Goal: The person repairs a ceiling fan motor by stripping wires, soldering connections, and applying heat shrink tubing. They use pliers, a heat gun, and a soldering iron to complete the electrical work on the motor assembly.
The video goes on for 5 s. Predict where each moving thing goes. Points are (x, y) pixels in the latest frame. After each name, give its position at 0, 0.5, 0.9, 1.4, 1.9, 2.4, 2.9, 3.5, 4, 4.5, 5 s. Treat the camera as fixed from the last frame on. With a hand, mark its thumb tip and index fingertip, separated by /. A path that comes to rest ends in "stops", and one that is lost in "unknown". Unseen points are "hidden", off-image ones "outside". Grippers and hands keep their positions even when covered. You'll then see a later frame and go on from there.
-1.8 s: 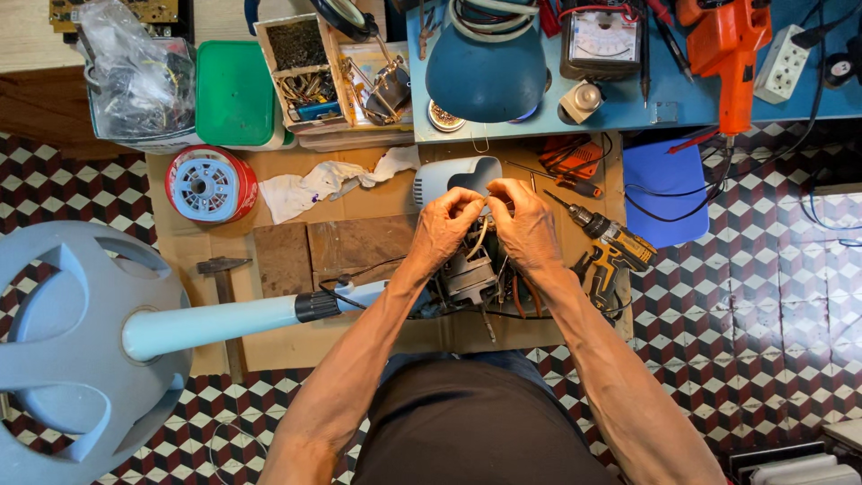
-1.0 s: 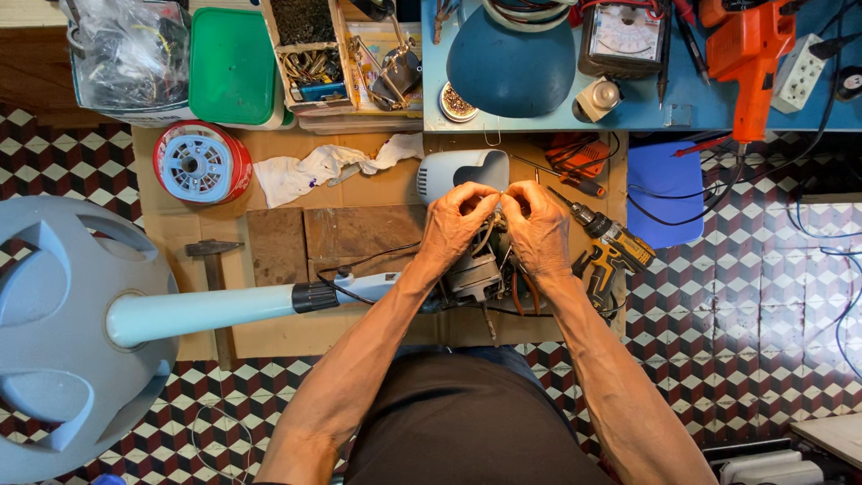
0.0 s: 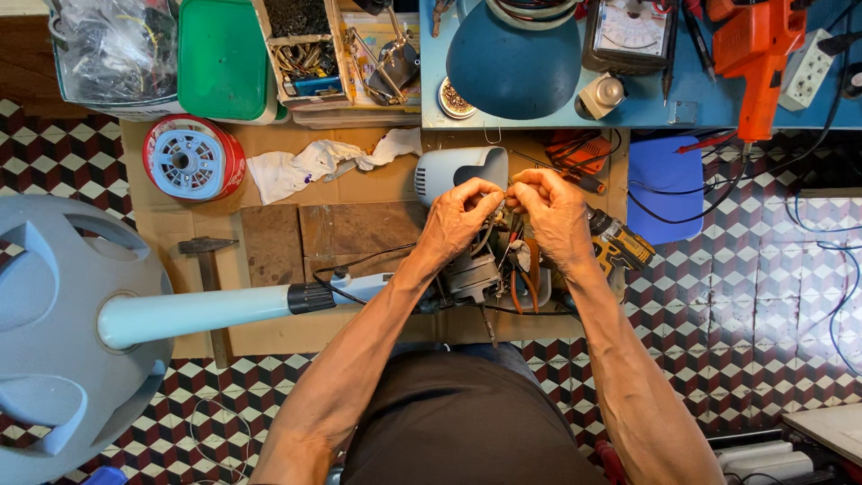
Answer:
right hand: (518, 187)/(513, 183) (513, 189)/(507, 188) (513, 187)/(514, 189) (510, 193)/(509, 199) (508, 195)/(501, 203) (515, 185)/(509, 189) (509, 200)/(510, 189) (527, 190)/(525, 182) (508, 199)/(504, 202) (515, 206)/(516, 183) (509, 191)/(506, 202)

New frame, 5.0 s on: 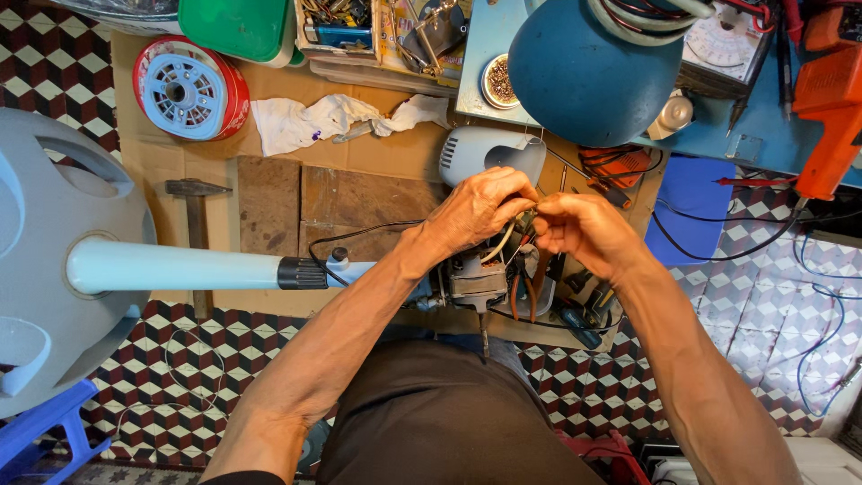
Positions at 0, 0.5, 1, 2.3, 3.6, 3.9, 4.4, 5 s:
left hand: (529, 204)/(528, 196) (529, 197)/(528, 193) (531, 202)/(527, 197) (524, 215)/(524, 203) (295, 49)/(282, 27) (299, 18)/outside (324, 16)/(337, 14) outside
right hand: (544, 199)/(537, 210) (537, 208)/(548, 195) (549, 193)/(540, 210) (546, 209)/(537, 212) (557, 210)/(566, 192) (552, 247)/(578, 225) (432, 247)/(453, 212) (451, 259)/(469, 227)

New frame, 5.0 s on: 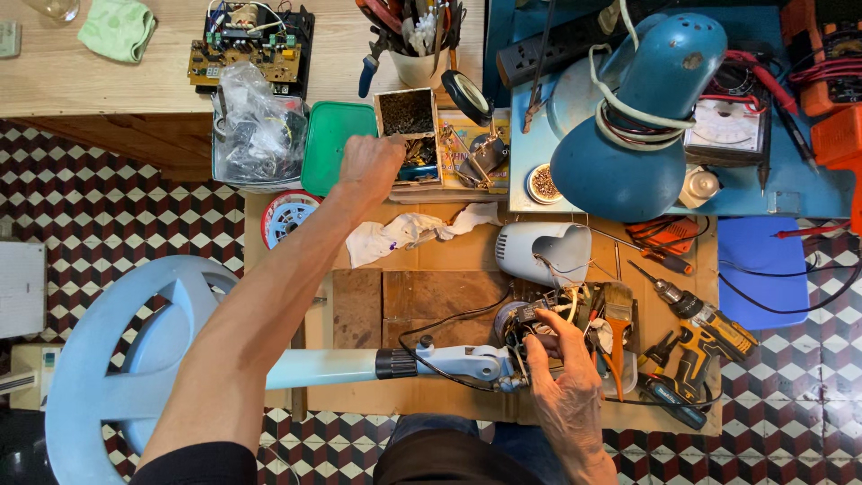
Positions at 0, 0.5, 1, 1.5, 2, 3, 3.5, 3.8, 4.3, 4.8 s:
small heat shrink tube: hidden (425, 185) (558, 294) (584, 276) (605, 273) (597, 271) stops
left hand: (389, 157)/(391, 156) (418, 181)/(422, 178) (547, 293)/(549, 279) (593, 277)/(589, 265) (598, 275)/(595, 267) (588, 272)/(586, 258) stops
right hand: (530, 340)/(541, 310) (523, 329)/(525, 304) (573, 304)/(568, 291) (631, 269)/(624, 261) (630, 261)/(625, 255) (613, 263)/(618, 246) (603, 266)/(616, 246) (623, 263)/(616, 252) (607, 271)/(600, 263) (603, 267)/(598, 265)

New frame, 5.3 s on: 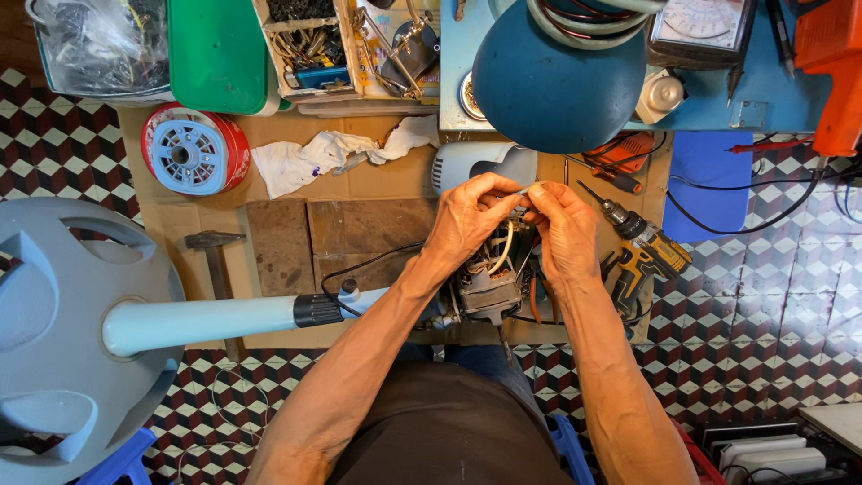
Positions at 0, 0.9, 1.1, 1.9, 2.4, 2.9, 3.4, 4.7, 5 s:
blue lighter: (322, 77) (322, 77) (322, 77) (478, 166) (615, 245) (594, 266) (586, 265) (590, 291) (585, 301)
small heat shrink tube: (527, 190) (495, 171) (504, 175) (541, 188) (564, 196) (604, 222) (602, 213) (578, 192) (564, 184)
fan motor wires with cream sleeves: (512, 229) (505, 227) (510, 228) (529, 233) (541, 236) (572, 241) (559, 241) (536, 239) (529, 235)
left hand: (517, 199)/(517, 186) (482, 185)/(486, 180) (475, 193)/(477, 178) (496, 209)/(498, 199) (541, 204)/(543, 196) (591, 223)/(580, 219) (592, 217)/(582, 215) (567, 198)/(560, 196) (550, 192)/(548, 189)
right hand: (536, 189)/(532, 188) (553, 192)/(531, 210) (387, 194)/(388, 173) (293, 72)/(280, 63) (607, 253)/(612, 218) (622, 244)/(605, 235) (623, 244)/(599, 237) (629, 281)/(600, 271) (609, 283)/(596, 278)

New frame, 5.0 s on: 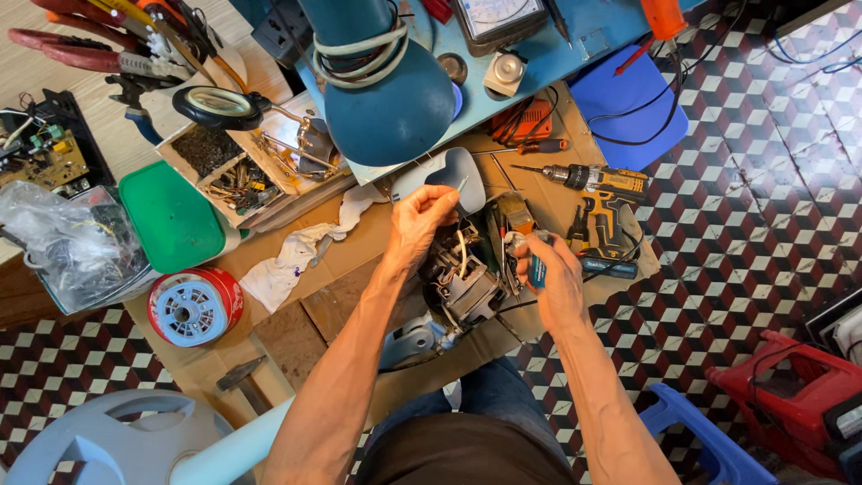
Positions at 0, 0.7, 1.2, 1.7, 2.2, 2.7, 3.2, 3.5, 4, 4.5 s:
blue lighter: (537, 265) (497, 188) (495, 190) (519, 198) (523, 214) (506, 196) (254, 216) (348, 264) (312, 142) (336, 200)
left hand: (453, 196)/(455, 195) (453, 207)/(454, 198) (461, 214)/(461, 194) (429, 215)/(430, 201) (381, 276)/(382, 264) (357, 295)/(358, 282) (350, 305)/(354, 287) (381, 259)/(382, 242) (330, 141)/(335, 142) (385, 317)/(382, 296)
right hand: (537, 240)/(529, 242) (476, 185)/(481, 189) (478, 188)/(484, 194) (500, 193)/(500, 198) (503, 190)/(508, 196) (484, 174)/(494, 178) (279, 210)/(291, 189) (374, 217)/(373, 214) (536, 319)/(551, 286) (538, 289)/(526, 290)

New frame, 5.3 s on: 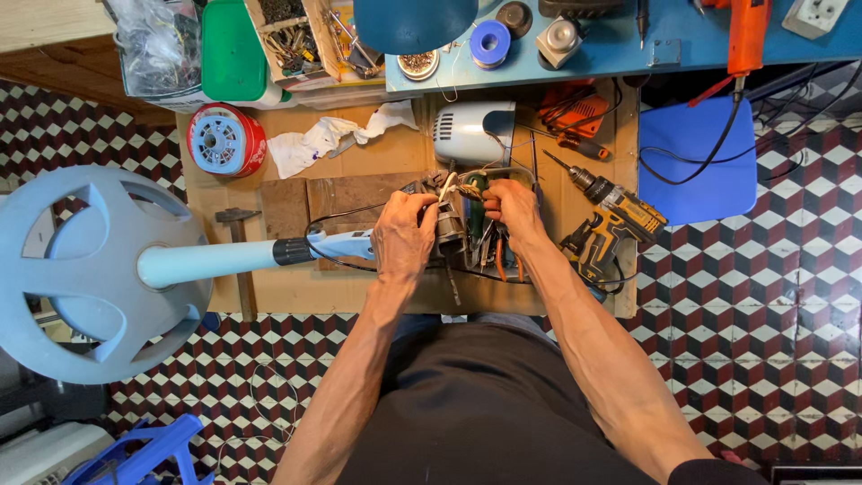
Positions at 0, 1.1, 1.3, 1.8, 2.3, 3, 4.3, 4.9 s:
light blue plastic motor cover: (474, 132) (474, 132) (474, 132) (474, 132) (474, 132) (474, 132) (397, 129) (424, 144)
fan motor wires with cream sleeves: (454, 182) (457, 156) (457, 154) (445, 156) (438, 154) (427, 154) (401, 151) (401, 151)
left hand: (436, 205)/(431, 198) (467, 161)/(471, 150) (463, 161)/(465, 149) (459, 142)/(461, 140) (458, 136)/(462, 140) (455, 138)/(460, 137) (389, 145)/(390, 125) (416, 183)/(406, 111)
right hand: (493, 187)/(489, 185) (474, 145)/(483, 141) (479, 142)/(486, 143) (475, 124)/(479, 134) (466, 113)/(472, 130) (460, 115)/(465, 129) (480, 216)/(471, 226) (454, 222)/(466, 221)

